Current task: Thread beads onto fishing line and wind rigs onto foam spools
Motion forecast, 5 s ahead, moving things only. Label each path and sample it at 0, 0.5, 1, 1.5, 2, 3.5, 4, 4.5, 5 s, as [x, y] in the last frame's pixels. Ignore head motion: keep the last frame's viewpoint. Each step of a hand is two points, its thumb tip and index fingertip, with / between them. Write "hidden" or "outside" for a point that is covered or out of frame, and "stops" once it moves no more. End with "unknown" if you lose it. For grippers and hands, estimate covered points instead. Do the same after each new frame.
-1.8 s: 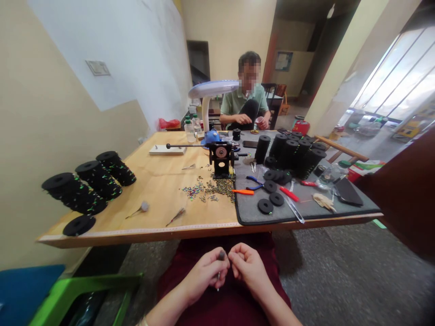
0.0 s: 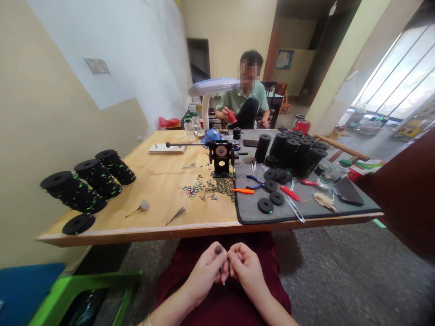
blue-handled pliers: [256, 183] [256, 183] [256, 183] [256, 183] [256, 183] [256, 183] [253, 173] [253, 205] [239, 212]
thin threading tool with dark grey head: [219, 255] [218, 253] [218, 254] [218, 254] [223, 252] hidden hidden [209, 244] [208, 245]
left hand: [230, 250]/[224, 259] [229, 248]/[222, 259] [229, 249]/[221, 259] [229, 252]/[222, 261] [235, 253]/[234, 255] unknown
right hand: [229, 250]/[231, 257] [230, 248]/[232, 255] [230, 250]/[231, 257] [234, 249]/[235, 256] [240, 244]/[239, 247] [261, 199]/[258, 200] [253, 180]/[253, 178] [271, 211]/[271, 212] [246, 227]/[248, 219]

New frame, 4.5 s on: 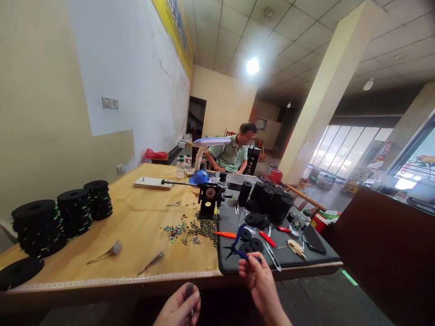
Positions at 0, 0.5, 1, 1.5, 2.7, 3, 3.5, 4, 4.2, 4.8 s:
blue-handled pliers: [235, 248] [221, 257] [216, 252] [223, 246] outside outside outside outside stops
thin threading tool with dark grey head: [190, 295] [189, 296] [187, 297] [186, 298] outside outside outside outside outside outside
left hand: [203, 291]/[199, 298] [200, 291]/[197, 299] [201, 291]/[196, 299] [199, 290]/[195, 301] outside outside outside outside outside outside
right hand: [250, 253]/[251, 256] [226, 275]/[228, 266] [220, 266]/[220, 254] [230, 256]/[228, 256] outside outside outside outside outside outside

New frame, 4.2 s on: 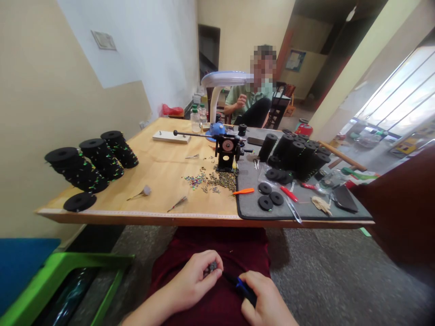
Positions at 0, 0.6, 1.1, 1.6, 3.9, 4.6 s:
blue-handled pliers: [240, 284] [240, 285] [243, 286] [249, 276] [249, 167] [252, 176]
thin threading tool with dark grey head: [212, 267] [212, 269] [214, 265] [216, 252] hidden [201, 230]
left hand: [221, 270]/[220, 276] [218, 273]/[219, 278] [215, 271]/[216, 276] [219, 260]/[217, 265] unknown
right hand: [252, 304]/[238, 292] [252, 305]/[238, 293] [253, 303]/[239, 293] [251, 285]/[243, 279] [248, 169]/[251, 170] [216, 242]/[219, 248]

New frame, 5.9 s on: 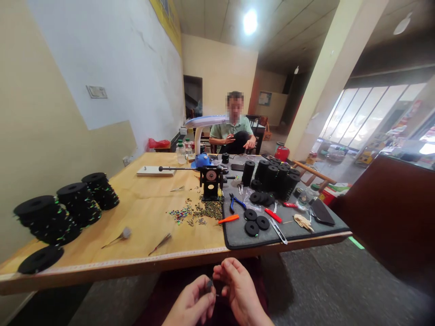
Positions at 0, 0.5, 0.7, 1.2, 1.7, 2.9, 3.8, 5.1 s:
thin threading tool with dark grey head: [209, 288] [200, 281] [197, 279] [197, 280] [198, 280] [199, 282] [200, 282] [203, 288]
right hand: [225, 259]/[225, 265] [230, 252]/[232, 257] [223, 266]/[227, 275] [205, 291]/[211, 303] [207, 291]/[211, 303] [209, 288]/[213, 299] [209, 291]/[211, 301] [211, 284]/[212, 296]

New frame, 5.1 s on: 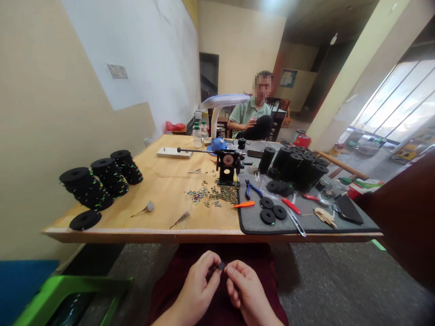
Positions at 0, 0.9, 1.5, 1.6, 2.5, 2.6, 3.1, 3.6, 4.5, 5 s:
thin threading tool with dark grey head: [220, 266] [223, 268] [218, 268] [217, 265] [218, 263] [215, 264] [217, 269] [214, 267] [205, 263] [192, 252]
left hand: [221, 268]/[221, 273] [225, 271]/[224, 277] [229, 273]/[224, 271] [229, 269]/[224, 272] [225, 268]/[220, 266] [225, 270]/[221, 265] [221, 281]/[222, 276] [227, 271]/[225, 277] [216, 256]/[219, 258] [205, 245]/[207, 247]
right hand: [228, 264]/[228, 274] [235, 258]/[235, 267] [234, 260]/[236, 268] [234, 260]/[236, 268] [235, 261]/[236, 269] [235, 261]/[236, 269] [235, 260]/[236, 267] [231, 261]/[232, 269] [226, 282]/[229, 286] [234, 270]/[237, 276]

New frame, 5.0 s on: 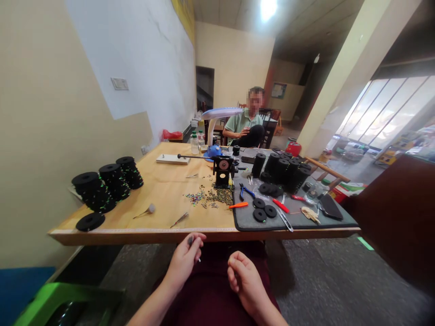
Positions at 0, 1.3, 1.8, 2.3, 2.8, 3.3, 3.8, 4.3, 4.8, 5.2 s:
thin threading tool with dark grey head: [192, 244] [203, 250] [205, 244] [207, 239] [209, 234] [208, 254] [205, 254] stops
left hand: [204, 238]/[206, 241] [219, 246]/[215, 255] [221, 206]/[222, 205] [229, 202]/[228, 198] [225, 234]/[221, 238] [222, 249]/[217, 262] [221, 249]/[214, 262] [221, 250]/[214, 261] [222, 250]/[215, 260] [223, 251]/[220, 258]
right hand: [229, 259]/[232, 265] [219, 256]/[225, 264] [235, 254]/[235, 261] [239, 255]/[238, 265] [235, 257]/[236, 265] [223, 262]/[226, 271] [220, 261]/[224, 269] [219, 261]/[224, 269] [220, 255]/[223, 266] [223, 252]/[222, 264]

